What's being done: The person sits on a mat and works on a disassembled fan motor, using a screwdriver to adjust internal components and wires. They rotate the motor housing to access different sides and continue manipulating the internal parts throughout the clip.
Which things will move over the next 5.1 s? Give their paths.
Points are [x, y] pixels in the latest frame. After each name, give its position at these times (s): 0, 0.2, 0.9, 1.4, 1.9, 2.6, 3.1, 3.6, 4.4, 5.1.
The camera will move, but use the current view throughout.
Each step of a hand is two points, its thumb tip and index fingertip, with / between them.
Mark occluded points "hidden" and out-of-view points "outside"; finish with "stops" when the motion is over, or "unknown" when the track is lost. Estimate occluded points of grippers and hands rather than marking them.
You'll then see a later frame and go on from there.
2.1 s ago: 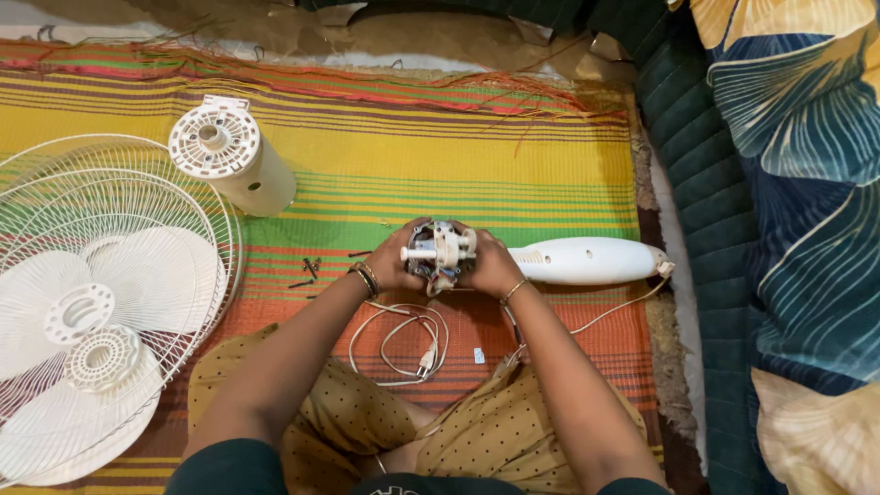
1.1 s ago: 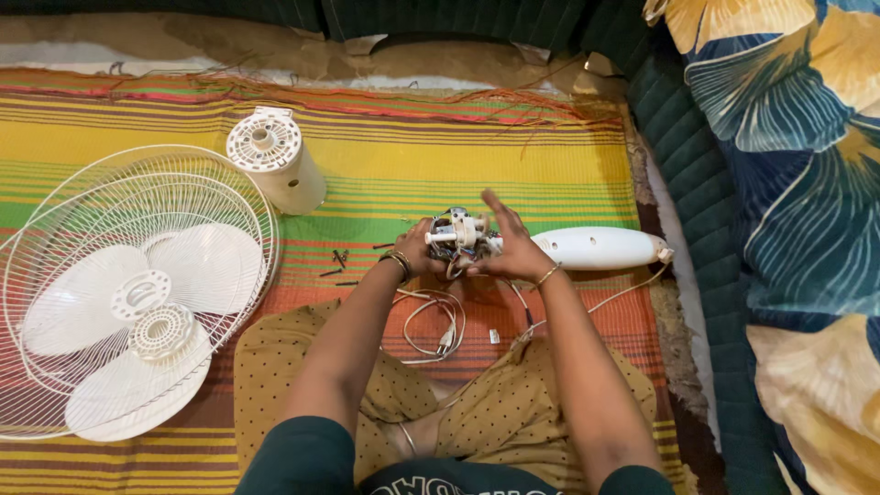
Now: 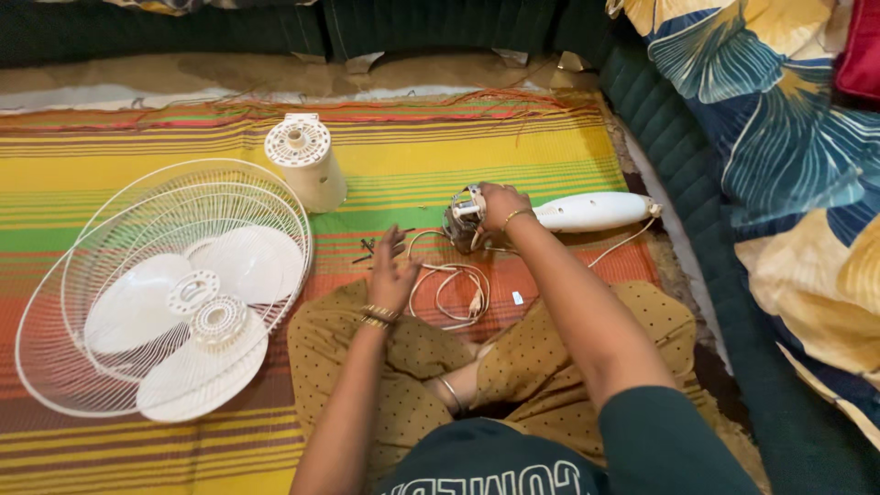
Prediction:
fan motor with attached white stand: [466, 219] [468, 217] [469, 229] [469, 226] [456, 225] [468, 208] [480, 212] [471, 248] [467, 258] [463, 256]
left hand: [419, 261]/[394, 228] [371, 313]/[351, 280] [372, 421]/[370, 396] [466, 350]/[465, 325] [417, 213]/[411, 225] [441, 206]/[451, 226] [452, 229]/[469, 243] [454, 273]/[462, 281] [461, 278]/[470, 289] [436, 261]/[443, 253]
right hand: [481, 234]/[481, 188] [481, 228]/[485, 172] [479, 244]/[476, 201] [482, 241]/[473, 205] [487, 253]/[470, 219] [475, 234]/[495, 174] [485, 211]/[494, 149] [480, 240]/[465, 197] [471, 241]/[470, 228] [474, 244]/[485, 233]

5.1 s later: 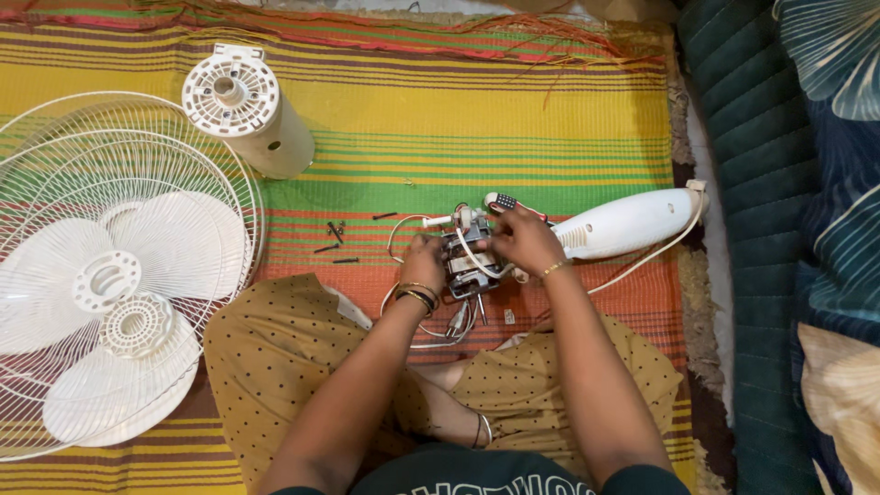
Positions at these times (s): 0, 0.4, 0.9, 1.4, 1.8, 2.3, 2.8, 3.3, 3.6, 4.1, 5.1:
fan motor with attached white stand: [467, 257] [469, 259] [478, 260] [474, 260] [478, 250] [476, 257] [479, 254] [480, 252] [489, 257] [473, 226] [481, 232]
left hand: [435, 254]/[444, 243] [440, 255]/[444, 243] [455, 243]/[434, 219] [470, 230]/[466, 203] [463, 201]/[464, 195] [454, 204]/[449, 183] [453, 200]/[454, 204] [441, 202]/[441, 216] [453, 232]/[456, 241] [462, 230]/[476, 236] [455, 242]/[455, 237]
right hand: [482, 251]/[499, 236] [509, 254]/[516, 245] [513, 234]/[524, 230] [495, 228]/[494, 217] [489, 198]/[490, 195] [479, 206]/[490, 205] [490, 324]/[510, 270] [500, 301]/[513, 257] [523, 250]/[529, 243] [478, 261]/[485, 190] [476, 273]/[484, 196]

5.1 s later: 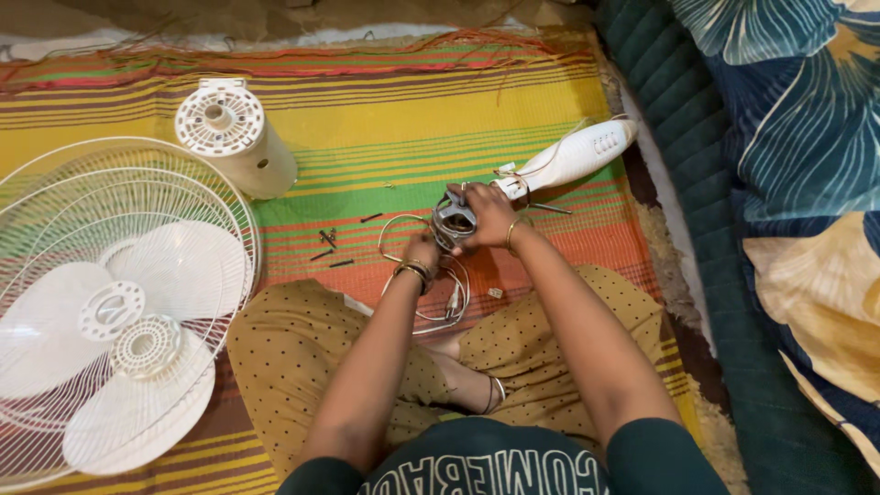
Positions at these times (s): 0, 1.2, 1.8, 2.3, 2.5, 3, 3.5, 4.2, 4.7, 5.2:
fan motor with attached white stand: [455, 220] [456, 211] [456, 207] [457, 211] [457, 210] [455, 219] [474, 210] [487, 215] [484, 225] [482, 225]
left hand: [433, 236]/[433, 234] [460, 221]/[435, 199] [470, 219]/[428, 200] [467, 236]/[429, 201] [467, 235]/[429, 196] [461, 250]/[431, 199] [460, 227]/[424, 202] [462, 207]/[457, 216] [462, 220]/[458, 232] [462, 230]/[453, 220]
right hand: [457, 253]/[452, 184] [450, 250]/[480, 219] [458, 248]/[483, 218] [457, 247]/[470, 214] [484, 232]/[487, 220] [463, 196]/[459, 195] [494, 186]/[487, 181] [517, 188]/[512, 183] [504, 189]/[500, 188] [503, 190]/[499, 188]

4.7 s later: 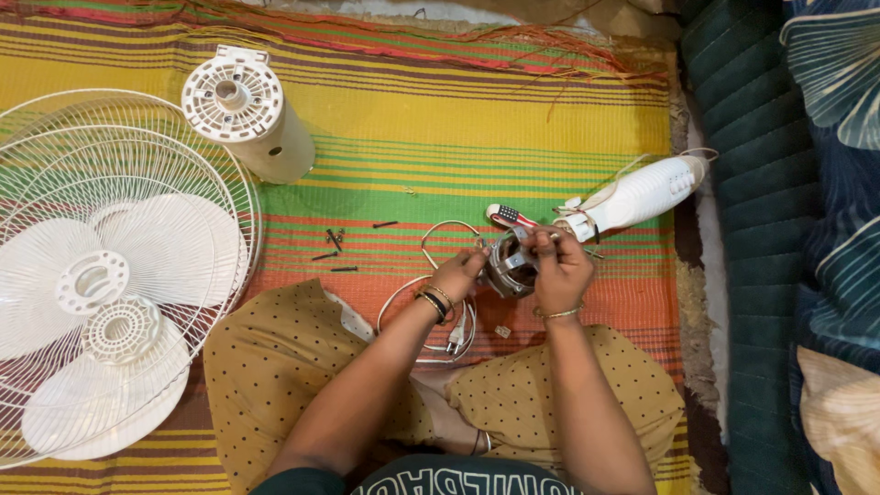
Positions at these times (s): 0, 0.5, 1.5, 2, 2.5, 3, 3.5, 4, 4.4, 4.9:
fan motor with attached white stand: [510, 263] [508, 261] [508, 265] [508, 256] [505, 252] [509, 251] [507, 251] [507, 239] stops
left hand: [486, 250]/[480, 256] [485, 257]/[477, 242] [516, 291]/[510, 226] [515, 277]/[514, 235] [512, 261]/[513, 232] [517, 272]/[514, 220] [513, 262]/[515, 231] [503, 249]/[487, 201] [513, 278]/[490, 207] [517, 273]/[489, 209]
right hand: [541, 234]/[537, 231] [539, 234]/[536, 229] [529, 248]/[524, 240] [521, 241]/[518, 232] [516, 249]/[522, 237] [530, 241]/[532, 229] [525, 235]/[525, 224] [503, 279]/[531, 239] [495, 276]/[529, 249] [497, 273]/[533, 240]

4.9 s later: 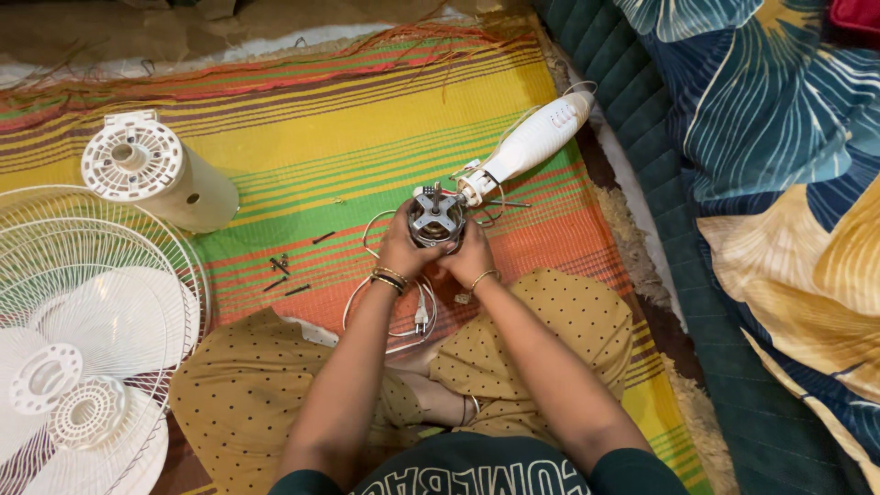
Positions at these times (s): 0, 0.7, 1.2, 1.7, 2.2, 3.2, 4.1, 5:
left hand: [450, 248]/[409, 200] [440, 223]/[396, 195] [423, 227]/[419, 216] [423, 223]/[424, 216] [423, 213]/[425, 217] [431, 269]/[410, 222] [427, 266]/[408, 241] [415, 252]/[407, 247]
right hand: [438, 257]/[461, 218] [466, 208]/[461, 208] [455, 218]/[453, 215] [447, 219]/[446, 212] [442, 213]/[449, 207] [441, 266]/[469, 222] [421, 264]/[466, 225] [411, 255]/[467, 232]

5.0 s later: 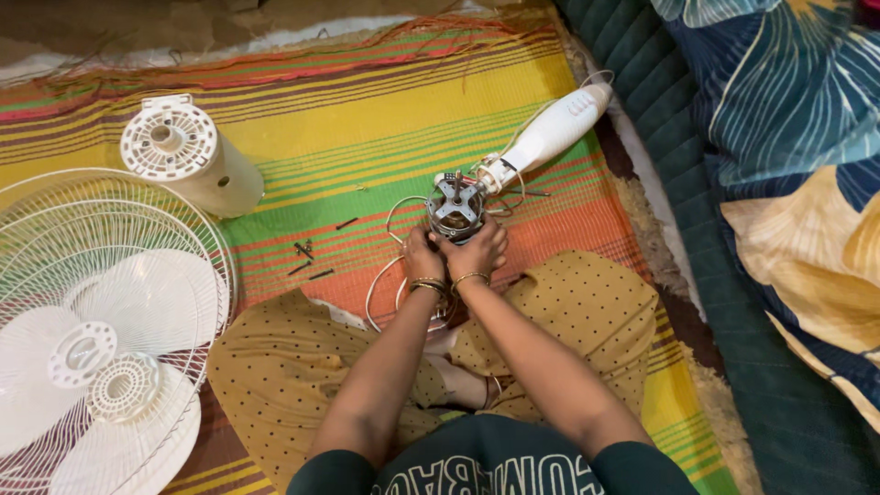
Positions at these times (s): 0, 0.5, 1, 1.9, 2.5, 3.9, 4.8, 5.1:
fan motor with attached white stand: [457, 208] [454, 218] [447, 217] [450, 227] [485, 204] [456, 236] [425, 229] [414, 221]
left hand: [435, 240]/[427, 235] [462, 263]/[409, 202] [464, 254]/[422, 195] [415, 196]/[411, 199] [438, 202]/[434, 210] [450, 203]/[443, 212] [389, 218]/[424, 216] [368, 215]/[414, 210]
right hand: [432, 240]/[486, 218] [501, 221]/[504, 211] [556, 122]/[512, 87] [517, 133]/[465, 112] [447, 175]/[455, 210] [500, 196]/[477, 194] [504, 157]/[440, 155] [455, 207]/[456, 166]

